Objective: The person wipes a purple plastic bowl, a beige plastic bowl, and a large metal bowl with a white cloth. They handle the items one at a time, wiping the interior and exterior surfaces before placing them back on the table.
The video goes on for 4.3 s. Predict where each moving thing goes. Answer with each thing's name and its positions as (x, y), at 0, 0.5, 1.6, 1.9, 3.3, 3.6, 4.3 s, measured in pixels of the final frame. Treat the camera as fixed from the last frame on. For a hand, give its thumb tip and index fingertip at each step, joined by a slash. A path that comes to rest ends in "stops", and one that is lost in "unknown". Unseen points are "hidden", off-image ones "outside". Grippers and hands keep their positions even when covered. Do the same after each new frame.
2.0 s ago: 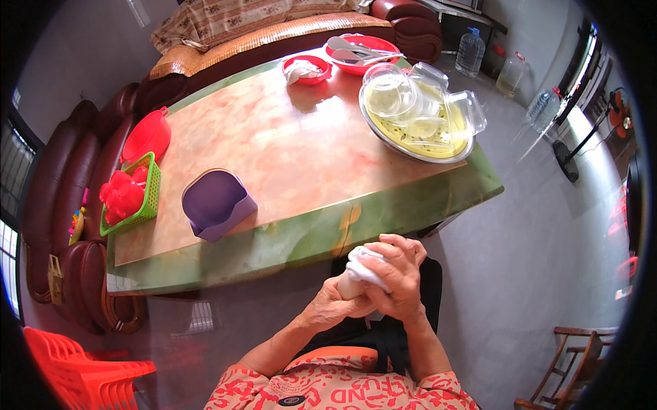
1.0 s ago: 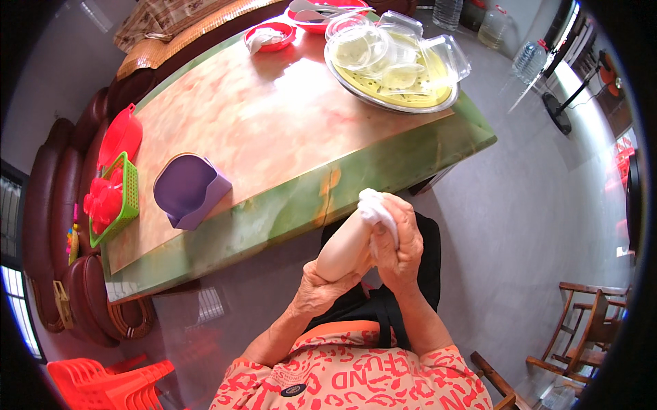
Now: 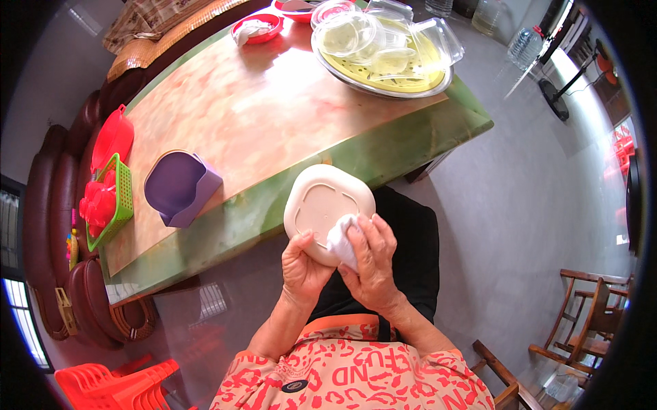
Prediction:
beige square plastic dish: (326, 212) (335, 219) (316, 218) (327, 206) (337, 211) (327, 226) (332, 207)
white cloth: (344, 238) (376, 210) (325, 200) (300, 224) (319, 244) (297, 205) (316, 214)
left hand: (310, 236)/(321, 205) (315, 236)/(324, 209) (287, 215)/(312, 198) (287, 212)/(314, 198) (299, 209)/(326, 196) (298, 208)/(320, 193) (293, 206)/(322, 192)
right hand: (344, 260)/(351, 230) (375, 228)/(384, 198) (327, 218)/(318, 198) (315, 242)/(303, 227) (329, 255)/(313, 244) (302, 219)/(295, 207) (323, 235)/(310, 213)

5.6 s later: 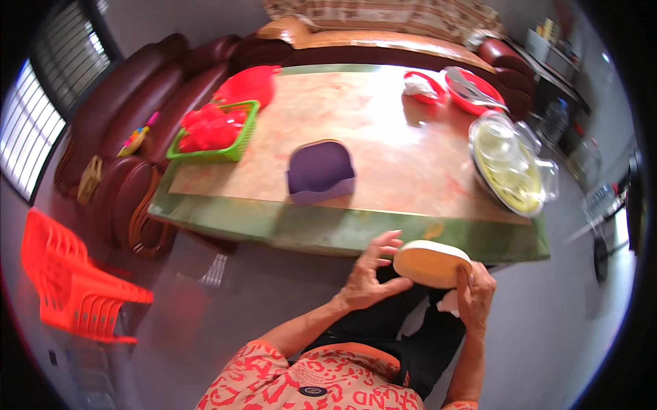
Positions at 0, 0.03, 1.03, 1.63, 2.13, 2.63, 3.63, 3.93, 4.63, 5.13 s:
beige square plastic dish: (432, 264) (429, 267) (410, 254) (412, 247) (415, 250) (411, 245) (400, 253) (358, 214) (328, 171) (328, 169)
white cloth: (450, 303) (447, 304) (406, 282) (394, 234) (397, 233) (400, 242) (429, 290) (411, 268) (396, 256) (399, 259)
left hand: (407, 271)/(400, 235) (407, 269)/(403, 237) (390, 261)/(389, 236) (381, 235)/(389, 222) (383, 236)/(391, 225) (383, 235)/(388, 222) (380, 247)/(375, 229) (332, 214)/(327, 205) (308, 161)/(320, 142) (310, 165)/(298, 136)
right hand: (460, 267)/(462, 262) (457, 267)/(458, 265) (407, 298)/(410, 283) (395, 248)/(390, 232) (397, 243)/(397, 229) (400, 257)/(400, 239) (427, 272)/(431, 267) (408, 260)/(411, 254) (393, 251)/(396, 244) (396, 253)/(398, 247)

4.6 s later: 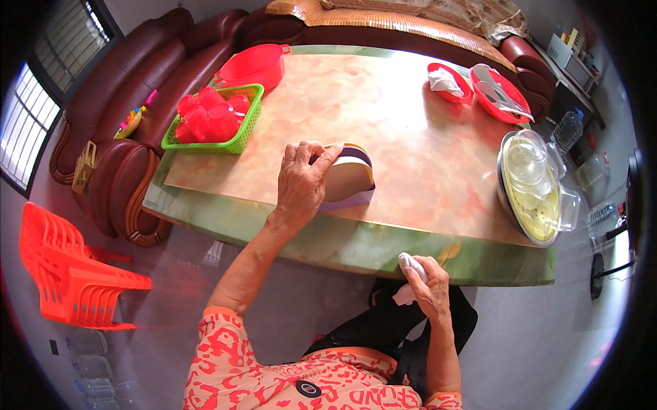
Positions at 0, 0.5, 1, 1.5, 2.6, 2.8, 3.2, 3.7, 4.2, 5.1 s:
beige square plastic dish: (346, 179) (345, 176) (332, 182) (381, 156) (473, 119) stops
white cloth: (410, 275) (412, 278) (416, 265) (435, 265) (498, 274) (512, 279) (521, 274) stops
purple plastic holder with dishes: (347, 188) (347, 188) (334, 189) (383, 164) (470, 131) stops
large metal bowl: (523, 193) (523, 193) (523, 193) (523, 193) (523, 193) (523, 193) (523, 193) (524, 197) (524, 197) (527, 211)
left hand: (323, 166)/(340, 146) (325, 168)/(313, 135) (304, 201)/(298, 181) (346, 166)/(349, 156) (427, 120)/(417, 114) (452, 142)/(440, 131) (506, 184)/(486, 164) (495, 173)/(480, 155) (492, 167)/(475, 160) (500, 153)/(496, 162)
right hand: (407, 269)/(410, 261) (410, 272)/(413, 264) (414, 258)/(419, 249) (436, 255)/(438, 247) (510, 262)/(505, 261) (527, 268)/(520, 266) (538, 260)/(529, 259) (539, 256)/(529, 256) (536, 254)/(529, 253) (542, 249)/(530, 252)

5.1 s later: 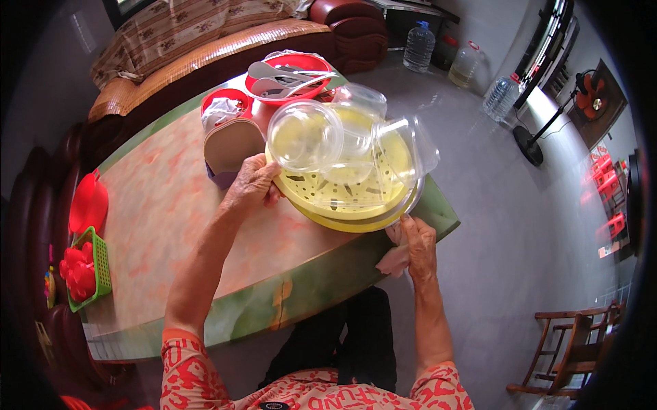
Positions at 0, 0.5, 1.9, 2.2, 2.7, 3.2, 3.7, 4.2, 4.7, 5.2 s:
white cloth: (395, 251) (402, 256) (457, 321) (450, 321) (412, 327) (389, 320) (377, 316) (430, 312) (438, 296) (392, 330)
yellow colander with clear containers: (343, 162) (292, 136) (326, 139) stops
large metal bowl: (359, 190) (368, 184) (420, 245) (408, 244) (344, 261) (300, 257) (185, 222) (204, 250) (209, 253) (210, 248)
smaller shallow metal bowl: hidden hidden hidden hidden hidden hidden (304, 272) (393, 255) (400, 235) (400, 237)
left hand: (279, 159)/(285, 169) (225, 147)/(232, 156) (292, 160)/(297, 165) (288, 173)/(293, 186) (270, 268)/(253, 274) (222, 278)/(229, 272) (150, 288)/(155, 283) (169, 299)/(171, 294) (173, 293)/(176, 296) (180, 311)/(166, 310)
right hand: (405, 215)/(395, 225) (410, 221)/(402, 227) (468, 291)/(465, 300) (459, 290)/(456, 305) (416, 288)/(408, 301) (395, 282)/(381, 289) (374, 283)/(375, 299) (444, 283)/(437, 295) (457, 260)/(446, 262) (395, 305)/(388, 307)

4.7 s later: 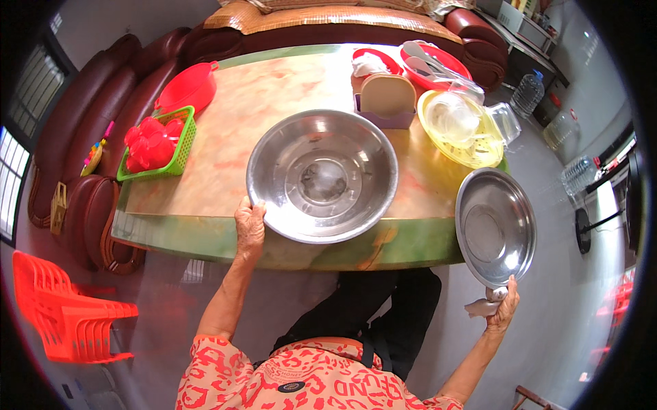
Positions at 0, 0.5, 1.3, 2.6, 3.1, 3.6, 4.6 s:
white cloth: (487, 302) (442, 316) (367, 320) (395, 344) (384, 321) (345, 319) hidden
large metal bowl: (322, 176) (326, 172) (322, 174) (475, 228) (319, 152) (270, 197) (283, 158)
left hand: (262, 199)/(262, 204) (260, 219)/(242, 213) (279, 203)/(285, 202) (404, 230)/(406, 230) (262, 209)/(265, 207) (233, 253)/(236, 253) (230, 192)/(232, 191)
right hand: (514, 276)/(504, 275) (457, 293)/(448, 294) (366, 301)/(363, 306) (402, 326)/(393, 331) (384, 309)/(380, 304) (329, 318)/(333, 316) (267, 318)/(272, 314)

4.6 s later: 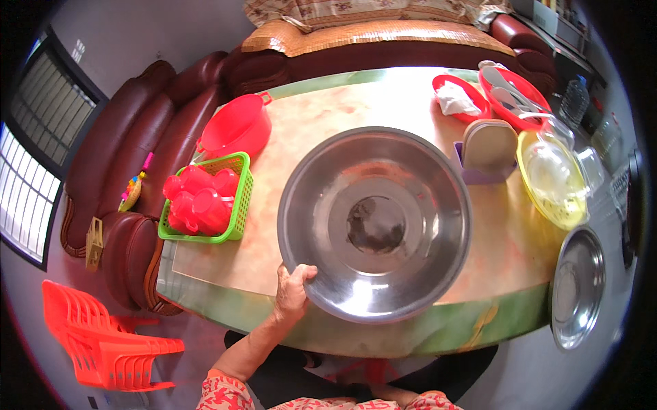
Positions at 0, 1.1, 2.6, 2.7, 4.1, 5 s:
white cloth: hidden (420, 339) (357, 319) (353, 321) (336, 243) (401, 235)
large metal bowl: (375, 224) (369, 281) (379, 302) stops
left hand: (310, 268)/(312, 265) (310, 321)/(297, 287) (314, 326)/(310, 290) (314, 326)/(310, 290) (316, 326)/(315, 287) (315, 323)/(315, 287)
right hand: (337, 376)/(341, 370) (379, 353)/(382, 335) (367, 336)/(361, 322) (361, 340)/(355, 326) (342, 259)/(336, 243) (406, 257)/(406, 237)

